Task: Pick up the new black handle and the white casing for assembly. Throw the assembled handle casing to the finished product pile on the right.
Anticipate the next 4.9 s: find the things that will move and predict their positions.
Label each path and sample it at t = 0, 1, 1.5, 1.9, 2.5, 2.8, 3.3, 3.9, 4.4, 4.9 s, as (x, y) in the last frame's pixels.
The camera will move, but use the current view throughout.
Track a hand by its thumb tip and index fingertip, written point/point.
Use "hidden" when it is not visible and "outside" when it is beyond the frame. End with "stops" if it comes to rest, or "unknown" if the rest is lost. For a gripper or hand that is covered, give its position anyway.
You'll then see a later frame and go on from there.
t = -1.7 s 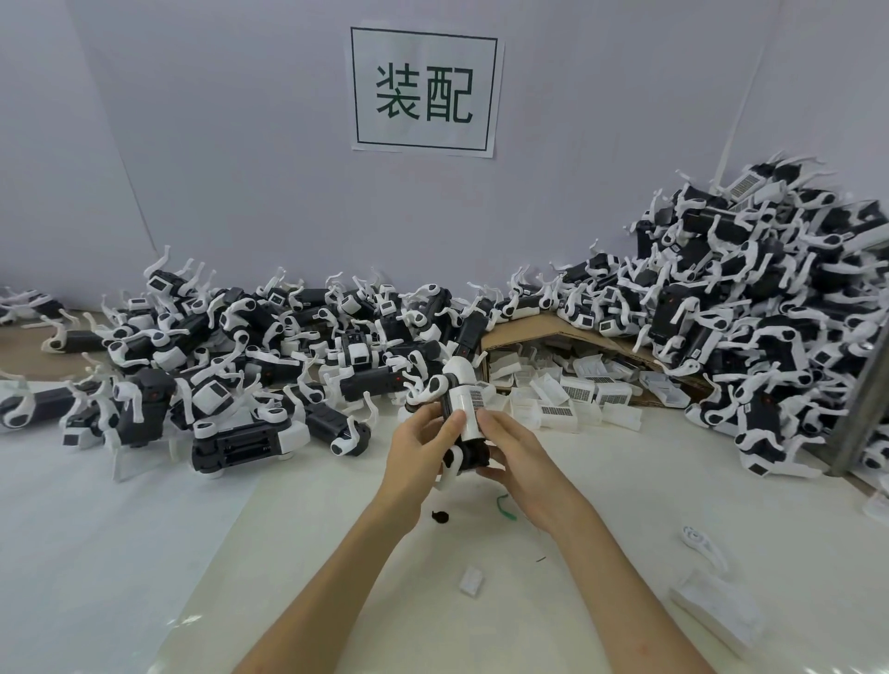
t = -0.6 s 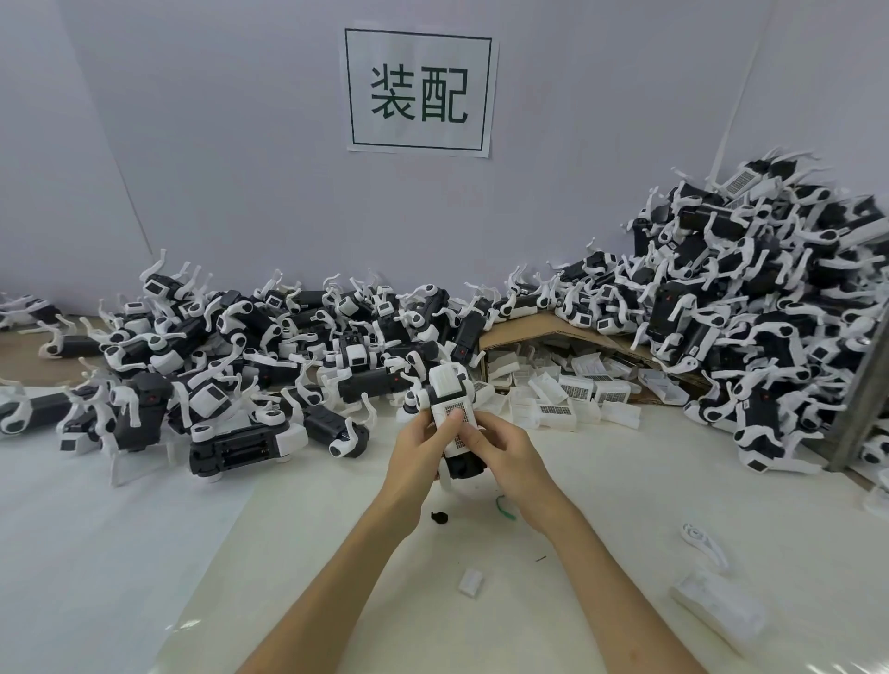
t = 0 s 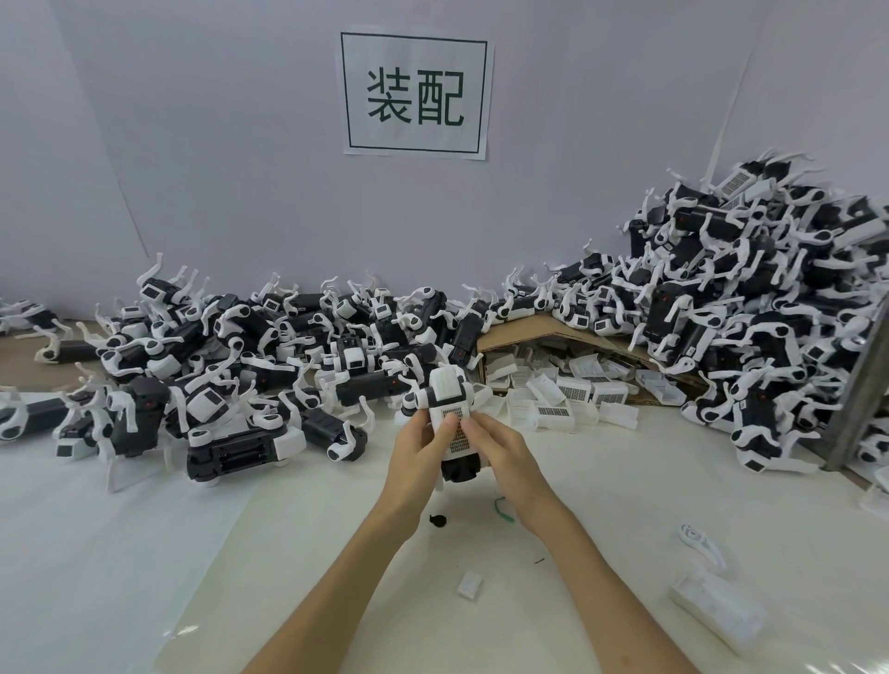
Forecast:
black handle with white casing fitted: (451, 420) (461, 421) (466, 422) (463, 426) (461, 460) (644, 62) (721, 176) stops
black handle with white legs: (328, 431) (328, 431) (328, 431) (328, 431) (328, 431) (328, 431) (328, 431) (328, 431) (309, 420) (363, 427)
left hand: (452, 413)/(463, 412) (466, 451)/(475, 418) (473, 458)/(476, 433) (469, 456)/(459, 420) (368, 399)/(390, 404) (377, 400)/(403, 403) (408, 414)/(405, 406) (390, 442)/(356, 398) (318, 424)/(304, 409) (319, 420)/(312, 422)
right hand: (462, 419)/(442, 420) (449, 429)/(445, 417) (451, 428)/(452, 415) (472, 419)/(482, 398) (486, 429)/(475, 433) (660, 122)/(643, 137) (509, 400)/(500, 395) (503, 445)/(487, 444) (502, 451)/(484, 452) (492, 450)/(477, 453)

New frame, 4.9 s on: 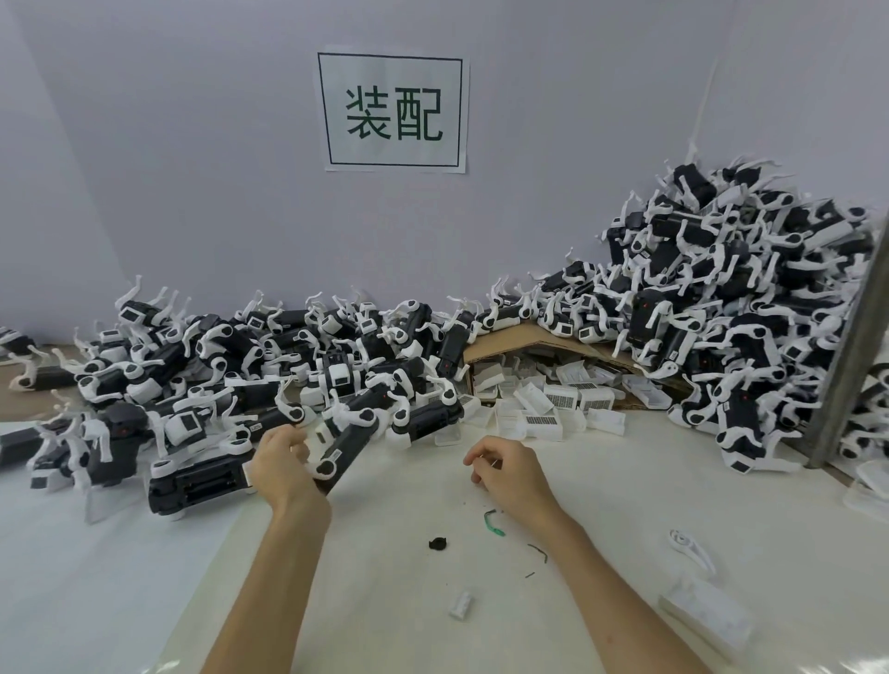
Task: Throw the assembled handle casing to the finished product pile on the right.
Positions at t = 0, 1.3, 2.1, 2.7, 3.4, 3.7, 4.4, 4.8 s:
black handle with white legs: (343, 447) (448, 445) (441, 455) (452, 461) (429, 446) stops
white casing with barcode: (707, 616) (707, 616) (703, 606) (516, 463) (471, 417) (478, 441) (450, 417) (450, 417)
left hand: (303, 440)/(295, 442) (443, 433)/(448, 435) (444, 432)/(432, 431) (457, 443)/(449, 443) (438, 432)/(436, 442) (423, 424)/(423, 429) (430, 437)/(420, 437) (435, 435)/(421, 434)
right hand: (480, 462)/(464, 466) (463, 418)/(469, 441) (652, 609)/(657, 568) (520, 433)/(501, 414) (482, 411)/(470, 404) (475, 421)/(475, 425) (464, 425)/(458, 403) (462, 433)/(464, 404)

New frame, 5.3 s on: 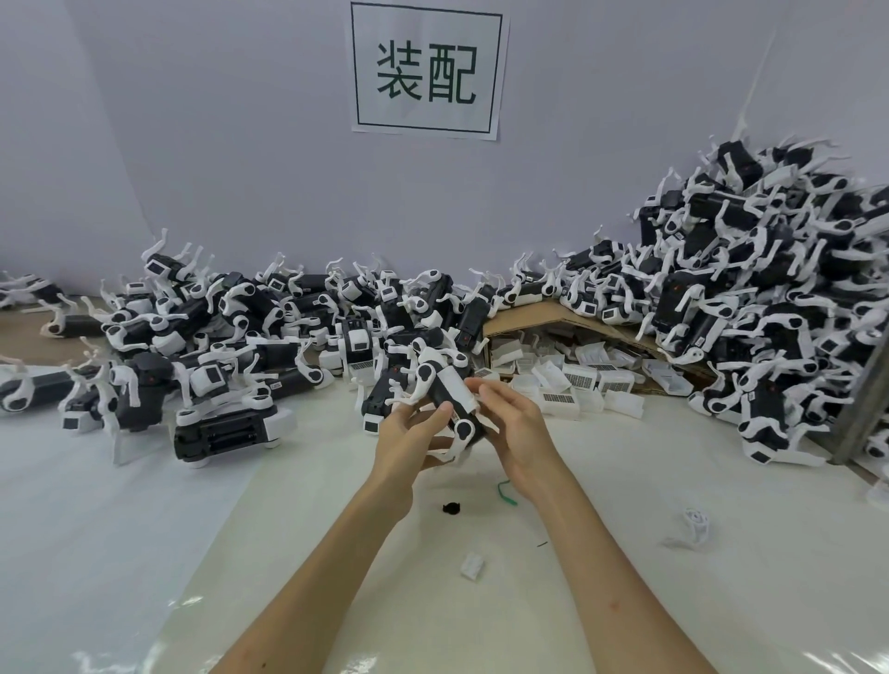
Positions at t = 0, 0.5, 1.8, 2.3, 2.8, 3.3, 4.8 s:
black handle with white legs: (447, 400) (452, 394) (461, 405) (467, 408) (470, 407) (448, 409) (417, 407)
white casing with barcode: (457, 392) (454, 384) (461, 402) (465, 411) (471, 409) (447, 411) (417, 405)
left hand: (450, 399)/(441, 394) (441, 402)/(458, 387) (472, 410)/(469, 389) (479, 427)/(464, 394) (473, 424)/(477, 394) (445, 392)/(462, 395) (399, 379)/(438, 396)
right hand: (472, 392)/(460, 383) (460, 391)/(440, 393) (469, 379)/(453, 391) (452, 396)/(449, 397) (471, 382)/(452, 394) (447, 403)/(437, 396) (433, 404)/(423, 394)

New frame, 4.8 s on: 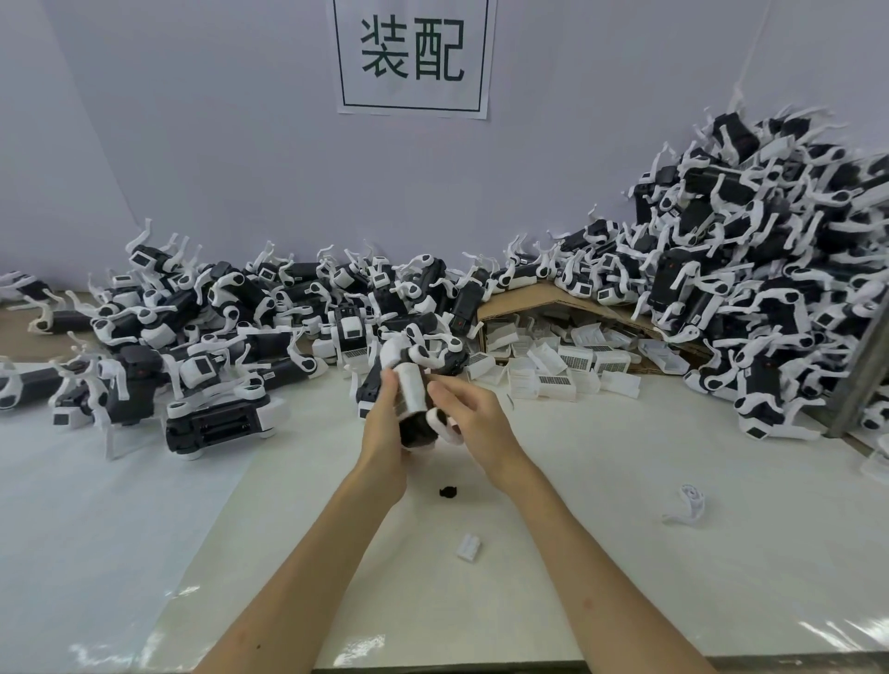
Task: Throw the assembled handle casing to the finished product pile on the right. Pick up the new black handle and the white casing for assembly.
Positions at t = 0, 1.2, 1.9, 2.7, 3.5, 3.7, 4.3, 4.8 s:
black handle with white legs: (410, 392) (447, 391) (462, 353) (789, 93) stops
white casing with barcode: (410, 391) (440, 396) (480, 337) hidden hidden hidden hidden hidden
black handle with white legs: hidden hidden hidden (427, 374) (424, 377) (436, 368) (381, 373) (401, 388)
white casing with barcode: hidden hidden hidden hidden hidden hidden (423, 356) (470, 376)
left hand: (391, 365)/(432, 380) (475, 393)/(460, 381) (356, 399)/(369, 391) (365, 395)/(370, 391) (386, 395)/(396, 389) (390, 383)/(406, 385) (392, 357)/(407, 377) (369, 368)/(416, 380)
right hand: (427, 388)/(416, 379) (457, 365)/(454, 368) (504, 309)/(493, 317) (415, 398)/(421, 354) (437, 382)/(425, 359) (430, 376)/(435, 358) (432, 349)/(424, 341) (491, 367)/(477, 370)

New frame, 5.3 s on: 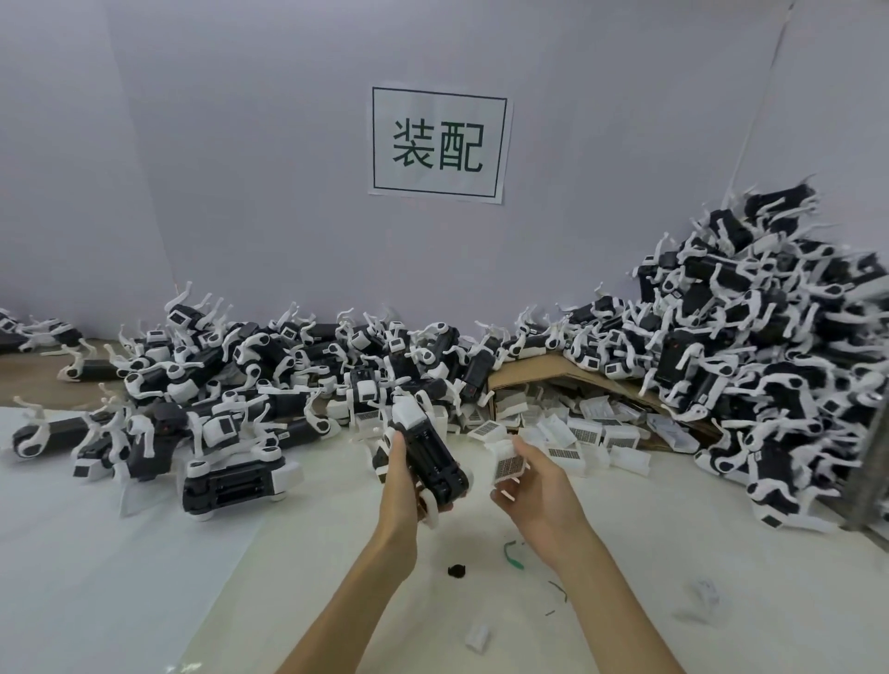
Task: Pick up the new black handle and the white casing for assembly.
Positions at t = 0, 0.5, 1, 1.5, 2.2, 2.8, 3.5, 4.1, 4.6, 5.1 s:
black handle with white legs: (429, 453) (441, 453) (465, 459) (452, 456) (440, 459) (440, 464) (445, 461) (443, 458) (473, 471) (469, 475)
white casing with barcode: (508, 463) (489, 453) (486, 446) (458, 455) (442, 458) (442, 464) (446, 461) (446, 460) (474, 471) (469, 477)
left hand: (396, 429)/(441, 446) (410, 430)/(449, 443) (452, 441)/(477, 451) (467, 455)/(466, 454) (425, 432)/(454, 443) (426, 439)/(456, 451) (438, 436)/(452, 440) (430, 434)/(454, 445) (486, 481)/(486, 461) (487, 495)/(483, 468)
right hand: (504, 442)/(494, 445) (493, 448)/(489, 440) (487, 441)/(488, 431) (468, 453)/(474, 457) (454, 461)/(447, 455) (455, 472)/(443, 458) (458, 469)/(442, 454) (454, 469)/(442, 449) (480, 444)/(463, 470) (466, 454)/(467, 480)

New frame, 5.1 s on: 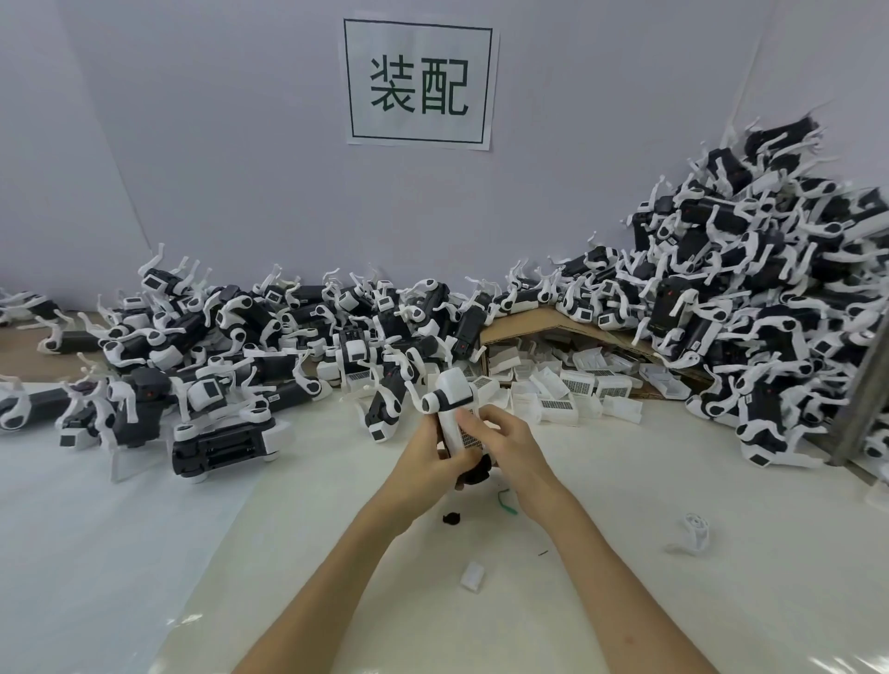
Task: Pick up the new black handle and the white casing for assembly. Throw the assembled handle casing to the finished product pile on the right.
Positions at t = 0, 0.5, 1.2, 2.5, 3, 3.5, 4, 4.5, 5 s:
black handle with white legs: (461, 427) (457, 425) (425, 420) (448, 416) (580, 237) (798, 141) hidden hidden hidden
white casing with barcode: (461, 429) (459, 432) (428, 426) (451, 416) (553, 244) (796, 143) hidden hidden hidden
black handle with white legs: (386, 403) (386, 403) (386, 403) (386, 403) (386, 403) (392, 380) (398, 383) (398, 398) (399, 414)
white plastic casing: hidden hidden hidden hidden hidden (529, 394) (492, 467) stops
left hand: (479, 446)/(474, 420) (478, 451)/(460, 433) (448, 405)/(440, 411) (418, 395)/(445, 417) (404, 410)/(431, 426) (412, 422)/(384, 393) (426, 438)/(401, 399) (413, 440)/(392, 405) (402, 428)/(382, 433)
right hand: (457, 407)/(459, 433) (450, 414)/(453, 433) (421, 451)/(419, 424) (447, 423)/(450, 414) (582, 220)/(567, 223) (515, 384)/(521, 365) (477, 465)/(474, 448) (484, 463)/(477, 452) (486, 463)/(478, 455)

